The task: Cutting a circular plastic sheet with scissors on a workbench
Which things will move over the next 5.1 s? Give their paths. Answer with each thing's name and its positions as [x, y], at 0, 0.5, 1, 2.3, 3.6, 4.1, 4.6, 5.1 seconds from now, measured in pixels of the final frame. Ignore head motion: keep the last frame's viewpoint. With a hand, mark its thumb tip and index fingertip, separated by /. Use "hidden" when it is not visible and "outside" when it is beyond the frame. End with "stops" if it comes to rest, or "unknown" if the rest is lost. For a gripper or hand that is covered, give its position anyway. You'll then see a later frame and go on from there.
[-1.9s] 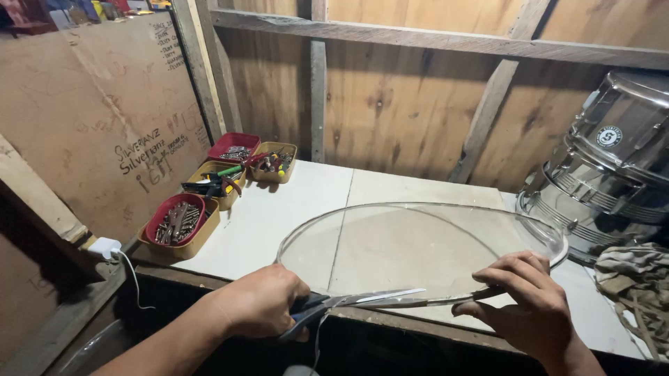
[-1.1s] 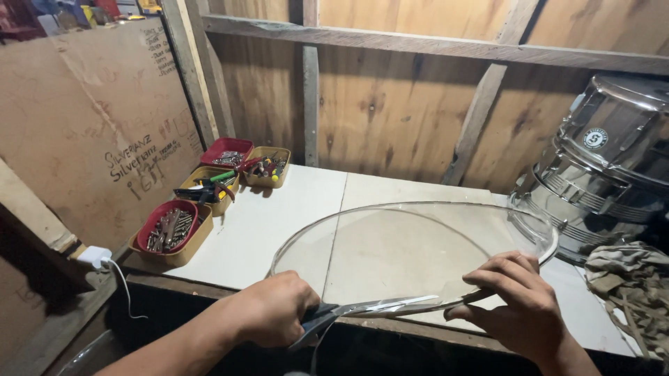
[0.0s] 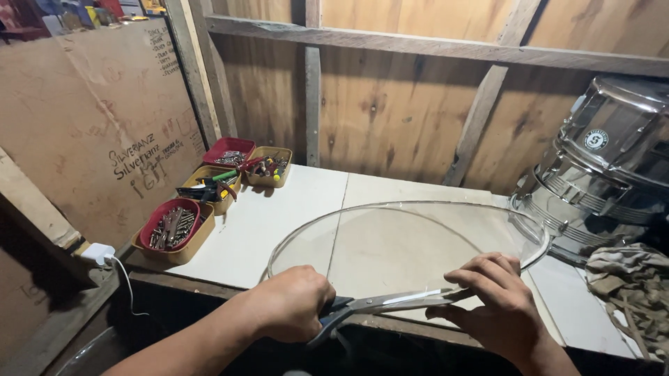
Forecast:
dark-handled scissors: [361, 306] [341, 308] [352, 314] [353, 326] [360, 312] [364, 313] [354, 313] [356, 311]
clear circular plastic sheet with metal rim: [409, 256] [399, 257] [442, 266] [433, 267] [436, 260] stops
left hand: [315, 322]/[315, 319] [298, 326]/[293, 324] [304, 330]/[306, 327] [302, 360]/[303, 330] [308, 333]/[308, 328] [336, 364]/[315, 331] [321, 361]/[302, 331] [308, 334]/[308, 330]
right hand: [427, 308]/[448, 279] [468, 303]/[482, 268] [497, 314]/[512, 282] [492, 321]/[504, 288] [477, 307]/[491, 276] [481, 310]/[495, 277] [481, 314]/[498, 280] [477, 309]/[493, 277]

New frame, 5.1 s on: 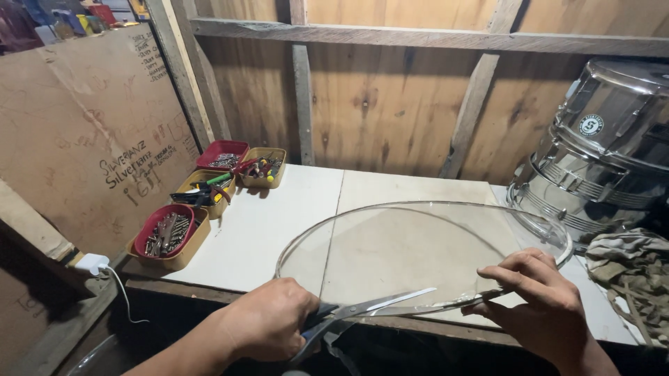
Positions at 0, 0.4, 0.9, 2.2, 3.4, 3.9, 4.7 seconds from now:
dark-handled scissors: [347, 311] [352, 311] [352, 308] [350, 304] [356, 309] [358, 303] [367, 302]
clear circular plastic sheet with metal rim: [423, 258] [423, 253] [422, 254] [438, 256] [437, 258] [434, 256] [431, 253]
left hand: [299, 336]/[300, 332] [316, 358]/[304, 328] [305, 331]/[300, 324] [315, 330]/[305, 324] [300, 326]/[303, 324] [316, 330]/[308, 322] [339, 352]/[317, 314]
right hand: [467, 305]/[483, 273] [466, 297]/[477, 268] [464, 297]/[476, 267] [452, 316]/[478, 265] [475, 313]/[519, 281] [472, 308]/[516, 276] [462, 309]/[500, 274]

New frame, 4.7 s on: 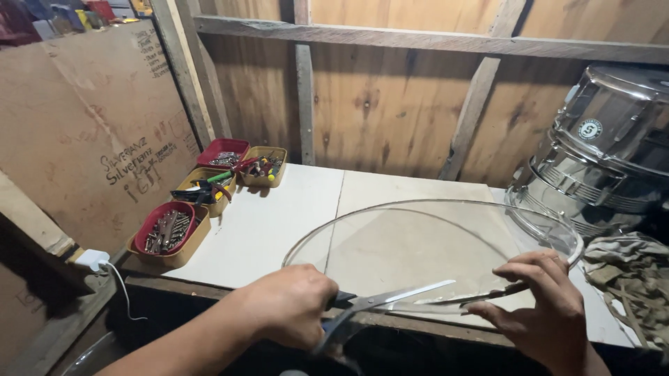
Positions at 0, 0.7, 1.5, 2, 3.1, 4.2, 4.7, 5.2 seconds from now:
dark-handled scissors: [368, 302] [364, 301] [362, 302] [363, 296] [334, 310] [347, 322] [348, 317] [355, 315]
clear circular plastic sheet with metal rim: [433, 254] [430, 251] [427, 249] [426, 251] [407, 258] [415, 260] [416, 257] [416, 255]
left hand: [340, 351]/[318, 314] [312, 321]/[310, 313] [336, 364]/[307, 319] [315, 320]/[310, 312] [286, 332]/[282, 327] [286, 341]/[289, 337] [294, 337]/[294, 330] [319, 356]/[303, 329]
right hand: [463, 310]/[501, 276] [454, 309]/[495, 272] [446, 306]/[480, 273] [436, 306]/[472, 270] [466, 312]/[480, 254] [463, 329]/[489, 290] [458, 325]/[484, 286] [449, 321]/[472, 285]

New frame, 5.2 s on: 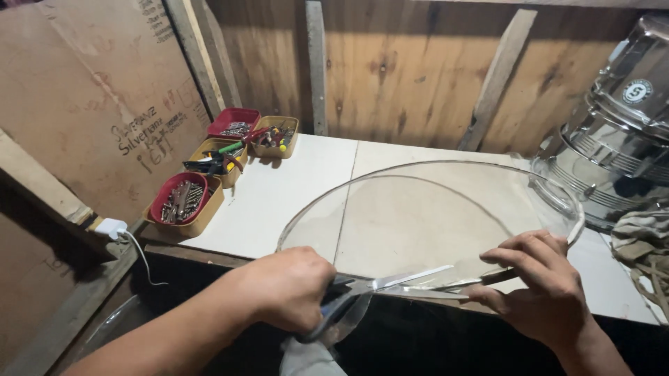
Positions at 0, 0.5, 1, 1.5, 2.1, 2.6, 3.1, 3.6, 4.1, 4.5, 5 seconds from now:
clear circular plastic sheet with metal rim: [430, 227] [434, 221] [431, 226] [428, 240] [429, 243] [428, 243] [423, 239] [419, 235] [414, 233] [411, 230] [437, 233]
left hand: [328, 324]/[312, 298] [331, 333]/[314, 297] [333, 312]/[316, 291] [340, 325]/[325, 296] [335, 308]/[328, 289] [315, 295]/[315, 288] [330, 318]/[321, 289] [332, 313]/[318, 295] [320, 304]/[310, 288] [310, 288]/[309, 286] [323, 289]/[321, 285]
right hand: [462, 294]/[488, 258] [453, 295]/[477, 255] [458, 297]/[466, 246] [397, 309]/[403, 303] [395, 287]/[404, 288] [394, 286]/[402, 289] [387, 278]/[408, 283] [374, 269]/[386, 275] [369, 260]/[380, 269] [365, 259]/[377, 263] [390, 290]/[396, 285]

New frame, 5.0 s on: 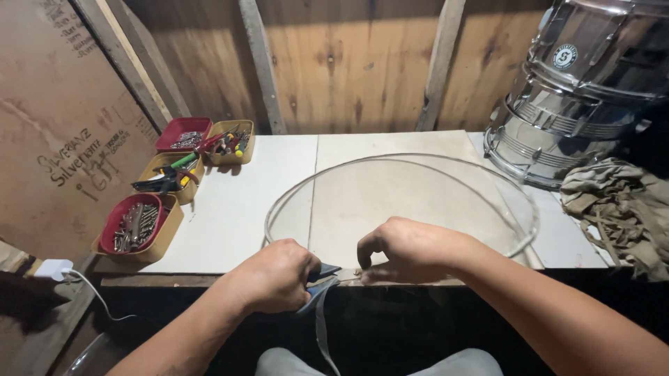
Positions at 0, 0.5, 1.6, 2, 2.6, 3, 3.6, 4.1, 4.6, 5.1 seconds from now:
dark-handled scissors: [346, 275] [330, 280] [326, 279] [326, 277] [334, 280] [335, 279] [328, 273] [327, 295] [333, 299] [336, 296]
clear circular plastic sheet with metal rim: [401, 216] [391, 233] [395, 233] [396, 231] [397, 232] [396, 227] [395, 216] [393, 232] [436, 232] [442, 227]
left hand: [297, 291]/[295, 288] [280, 299]/[279, 285] [282, 286]/[272, 278] [274, 275]/[270, 277] [279, 277]/[283, 279] [280, 278]/[282, 281] [278, 288]/[278, 285] [273, 313]/[281, 306] [275, 328]/[295, 315] [273, 319]/[274, 310]
right hand: [363, 281]/[368, 274] [349, 268]/[361, 269] [352, 265]/[362, 270] [350, 265]/[362, 267] [350, 267]/[364, 270] [352, 257]/[363, 263] [378, 252]/[378, 238] [475, 300]/[477, 273] [514, 308]/[529, 256] [522, 296]/[538, 243]

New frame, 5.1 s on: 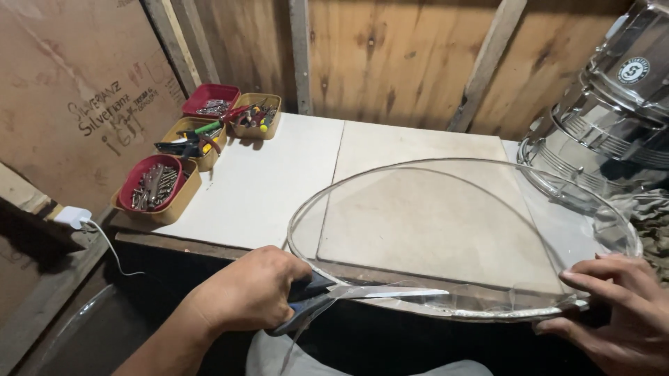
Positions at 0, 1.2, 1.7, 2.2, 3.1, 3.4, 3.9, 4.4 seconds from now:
dark-handled scissors: [344, 292] [350, 290] [351, 279] [365, 295] [374, 282] [376, 285] [374, 282] [369, 276]
clear circular plastic sheet with metal rim: [463, 238] [462, 233] [450, 238] [451, 254] [459, 250] [459, 250] [462, 247] [455, 243]
left hand: [278, 305]/[279, 296] [298, 309]/[294, 297] [302, 302]/[291, 288] [321, 319]/[310, 286] [321, 310]/[314, 271] [328, 321]/[319, 277] [327, 298]/[318, 275] [311, 263]/[315, 265]
right hand: [539, 324]/[568, 272] [537, 312]/[566, 263] [543, 330]/[551, 265] [393, 322]/[389, 301] [402, 278]/[417, 279] [396, 278]/[415, 278] [397, 274]/[413, 276] [396, 264]/[409, 269]

